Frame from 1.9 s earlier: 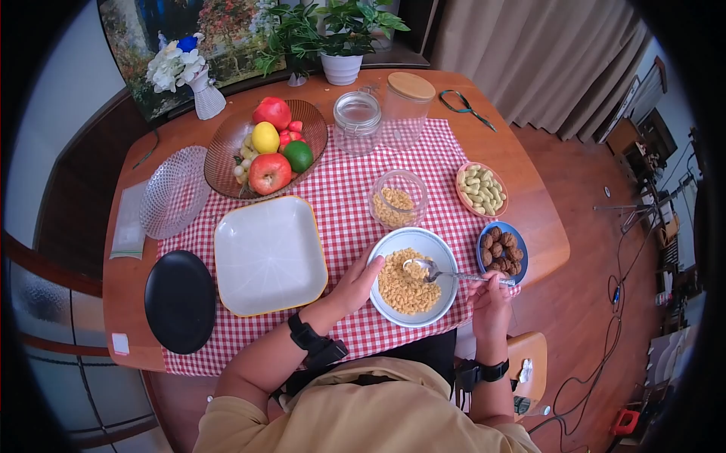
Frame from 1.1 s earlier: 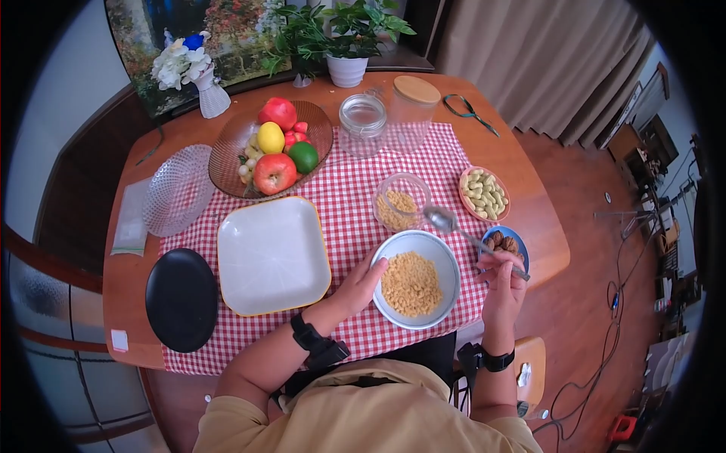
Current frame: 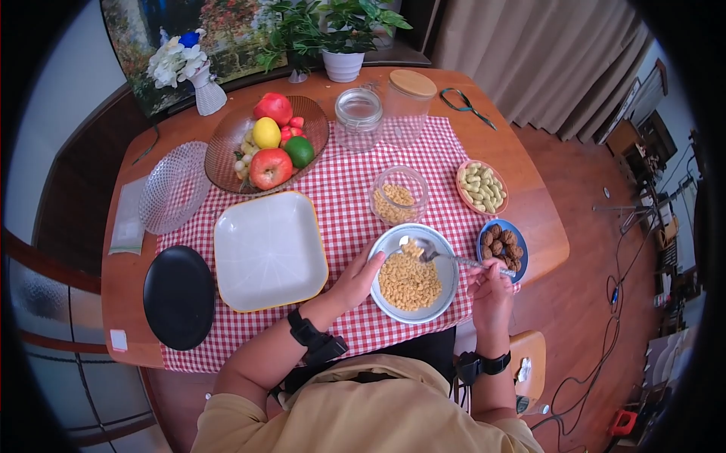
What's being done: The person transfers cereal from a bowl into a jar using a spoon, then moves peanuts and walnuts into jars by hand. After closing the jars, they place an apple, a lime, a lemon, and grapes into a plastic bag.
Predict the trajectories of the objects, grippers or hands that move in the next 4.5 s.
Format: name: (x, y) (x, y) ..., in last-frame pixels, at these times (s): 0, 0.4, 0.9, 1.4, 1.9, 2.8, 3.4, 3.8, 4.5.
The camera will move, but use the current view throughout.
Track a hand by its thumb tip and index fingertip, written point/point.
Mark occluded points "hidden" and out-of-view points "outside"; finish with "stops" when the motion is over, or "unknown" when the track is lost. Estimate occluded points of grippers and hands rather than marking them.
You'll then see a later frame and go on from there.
metal spoon: (456, 258) (458, 214) (470, 287) (455, 284) (451, 287) (477, 207) (472, 293) (457, 290) (470, 211)
right hand: (499, 264)/(486, 263) (489, 242)/(476, 232) (504, 299)/(492, 296) (498, 289)/(486, 289) (492, 291)/(482, 291) (507, 234)/(496, 225) (502, 301)/(491, 302) (498, 291)/(487, 292) (510, 227)/(496, 222)

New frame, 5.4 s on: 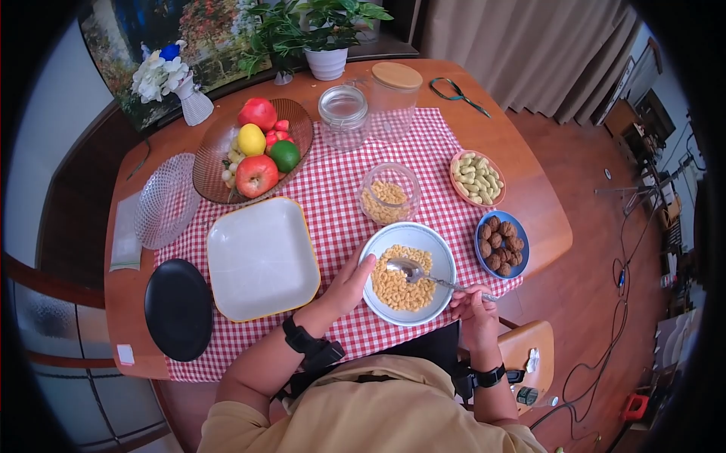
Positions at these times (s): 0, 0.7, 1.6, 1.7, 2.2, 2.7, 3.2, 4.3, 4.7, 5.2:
metal spoon: (439, 281) (455, 260) (445, 267) (440, 271) (437, 284) (456, 216) (464, 260) (455, 262) (455, 213) (461, 256)
right hand: (479, 292)/(467, 291) (501, 268)/(489, 267) (482, 283)/(470, 279) (477, 285)/(466, 281) (481, 287)/(470, 287) (498, 244)/(484, 234) (494, 281)/(485, 277) (501, 269)/(490, 267) (495, 238)/(483, 228) (500, 273)/(488, 267)

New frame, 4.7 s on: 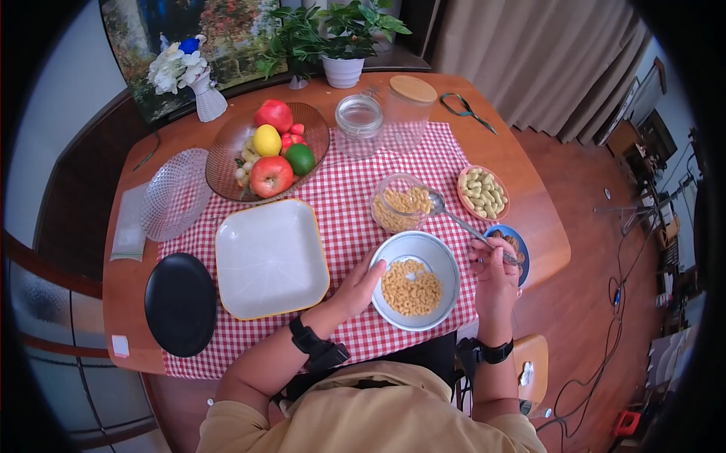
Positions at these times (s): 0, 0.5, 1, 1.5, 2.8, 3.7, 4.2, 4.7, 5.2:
metal spoon: (464, 224) (467, 265) (452, 288) (460, 276) (449, 291) (465, 248) (471, 228) (455, 275) (477, 303)
right hand: (501, 249)/(489, 239) (503, 283)/(492, 277) (499, 291)/(483, 293) (513, 276)/(496, 279) (493, 299)/(481, 299) (514, 257)/(500, 257) (516, 253)/(502, 244) (481, 285)/(469, 279) (481, 310)/(478, 309)

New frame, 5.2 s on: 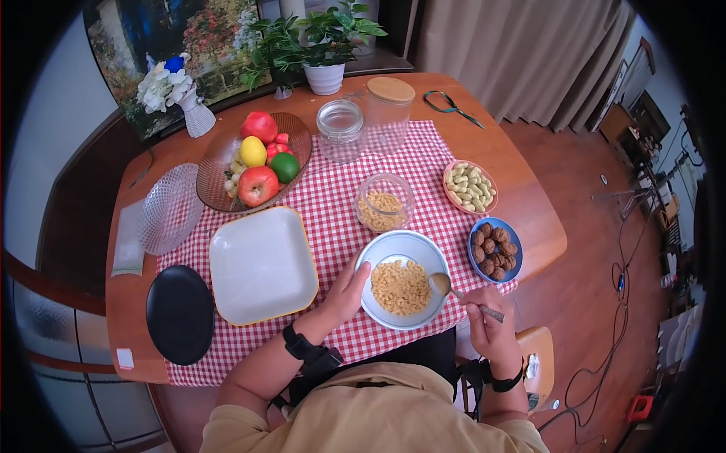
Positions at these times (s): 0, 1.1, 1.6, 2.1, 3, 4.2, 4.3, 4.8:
metal spoon: (464, 297) (446, 292) (402, 284) (360, 276) (358, 264) (342, 179) (346, 191) (366, 231)
left hand: (367, 262)/(375, 249) (365, 261)/(364, 244) (370, 303)/(372, 259) (332, 255)/(353, 247) (334, 251)/(350, 266) (326, 171)/(336, 181) (319, 173)/(334, 190) (360, 212)/(361, 234)
right hand: (469, 304)/(465, 303) (453, 305)/(449, 299) (385, 297)/(386, 288) (439, 239)/(436, 230) (438, 244)/(422, 234) stops

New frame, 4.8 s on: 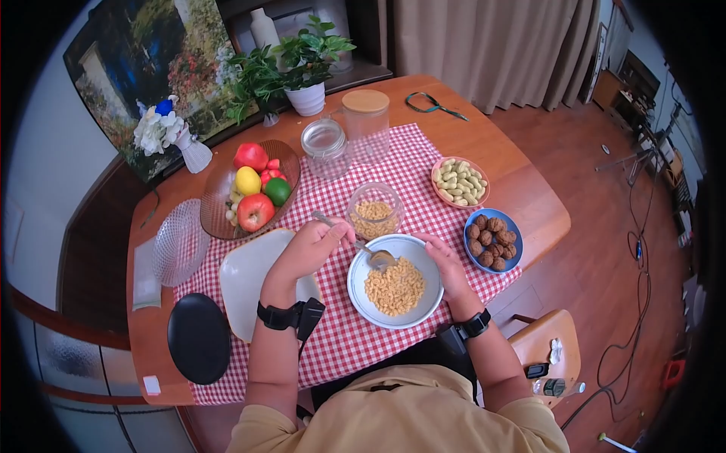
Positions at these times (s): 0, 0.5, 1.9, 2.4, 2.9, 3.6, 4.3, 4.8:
metal spoon: (354, 241) (362, 249) (356, 235) (368, 251) (360, 240) (316, 192) (372, 251) (359, 234)
left hand: (345, 224)/(350, 244) (348, 224)/(357, 243) (342, 218)/(347, 224) (358, 233)/(361, 242) (337, 217)/(343, 229) (295, 195)/(306, 194) (358, 229)/(366, 240) (334, 216)/(344, 225)

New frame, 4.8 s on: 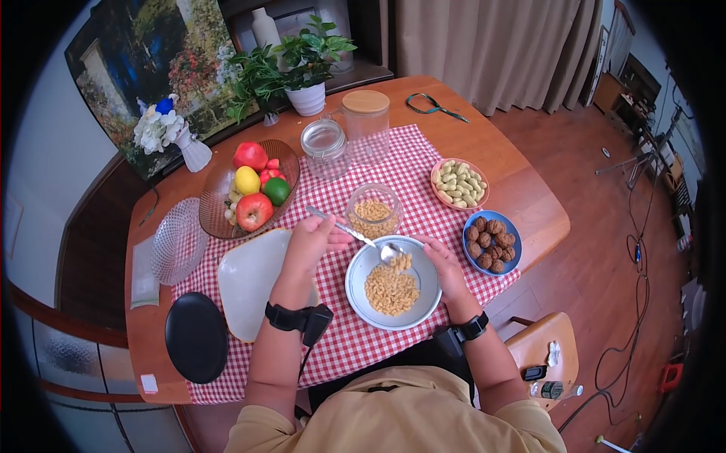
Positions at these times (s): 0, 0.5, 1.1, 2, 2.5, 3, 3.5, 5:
metal spoon: (357, 234) (330, 200) (343, 253) (335, 243) (327, 194) (365, 231) (363, 247) (355, 230)
left hand: (333, 216)/(343, 226) (306, 198)/(318, 199) (325, 246)/(333, 247) (302, 233)/(315, 237) (303, 189)/(313, 189) (347, 214)/(355, 219) (346, 222)/(354, 230) (339, 217)/(347, 219)

